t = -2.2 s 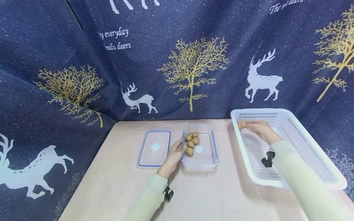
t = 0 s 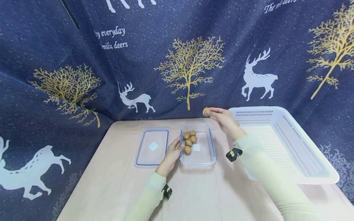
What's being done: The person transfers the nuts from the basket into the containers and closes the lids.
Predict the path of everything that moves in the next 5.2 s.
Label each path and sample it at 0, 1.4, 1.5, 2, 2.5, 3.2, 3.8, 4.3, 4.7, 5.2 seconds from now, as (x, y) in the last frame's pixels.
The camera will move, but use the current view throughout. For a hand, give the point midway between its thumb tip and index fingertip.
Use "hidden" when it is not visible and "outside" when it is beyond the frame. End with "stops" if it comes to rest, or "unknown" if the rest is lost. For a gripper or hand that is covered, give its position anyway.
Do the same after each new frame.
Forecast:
brown walnut: (206, 112) (189, 144) (188, 145) (187, 149) (188, 160) stops
right hand: (208, 111) (191, 144) (190, 145) (189, 148) (189, 147) (187, 130) (196, 112) (219, 97) (235, 97) (244, 108)

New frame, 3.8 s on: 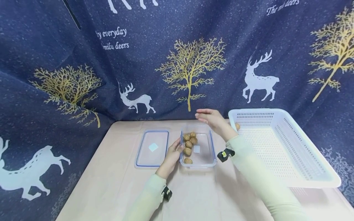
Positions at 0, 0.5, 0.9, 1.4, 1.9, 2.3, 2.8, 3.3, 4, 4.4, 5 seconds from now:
brown walnut: (238, 126) (238, 126) (238, 126) (238, 126) (238, 126) (238, 126) (238, 128) (238, 128) (242, 123) (242, 118) (237, 109)
right hand: (197, 113) (220, 99) (236, 99) (245, 110) (242, 119) (240, 123) (236, 127) (236, 128) (242, 123) (242, 117) (238, 108)

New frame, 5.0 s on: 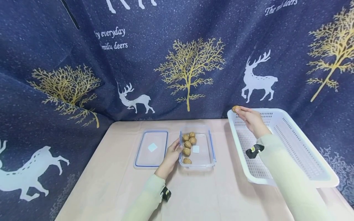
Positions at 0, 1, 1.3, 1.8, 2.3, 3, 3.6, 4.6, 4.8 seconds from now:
brown walnut: (236, 109) (214, 110) (208, 113) (200, 119) (195, 128) (193, 140) (193, 146) (195, 150) (195, 150)
right hand: (237, 108) (217, 109) (210, 113) (203, 119) (197, 129) (192, 140) (194, 147) (195, 140) (192, 135)

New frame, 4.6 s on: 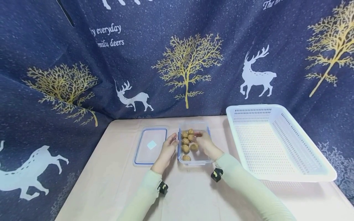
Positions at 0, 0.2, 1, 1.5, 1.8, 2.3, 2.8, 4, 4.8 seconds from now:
clear plastic lid with blue rim: (151, 146) (151, 146) (151, 146) (151, 146) (151, 146) (152, 146) (150, 146) (162, 127) (180, 123)
left hand: (176, 138) (172, 136) (156, 131) (138, 135) (136, 140) (138, 141) (136, 142) (147, 124) (162, 121)
right hand: (194, 137) (191, 132) (170, 129) (160, 141) (163, 143) (162, 144) (160, 144) (176, 124) (195, 119)

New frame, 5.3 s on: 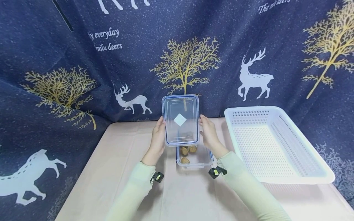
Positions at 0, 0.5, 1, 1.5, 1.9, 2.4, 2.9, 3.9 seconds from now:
clear plastic lid with blue rim: (180, 120) (183, 118) (185, 128) (188, 134) (189, 136) (191, 139) (193, 143) (193, 143)
left hand: (162, 119) (162, 117) (168, 122) (171, 126) (171, 128) (174, 133) (178, 136) (175, 141)
right hand: (201, 116) (205, 115) (203, 116) (203, 118) (206, 123) (206, 131) (208, 134) (209, 139)

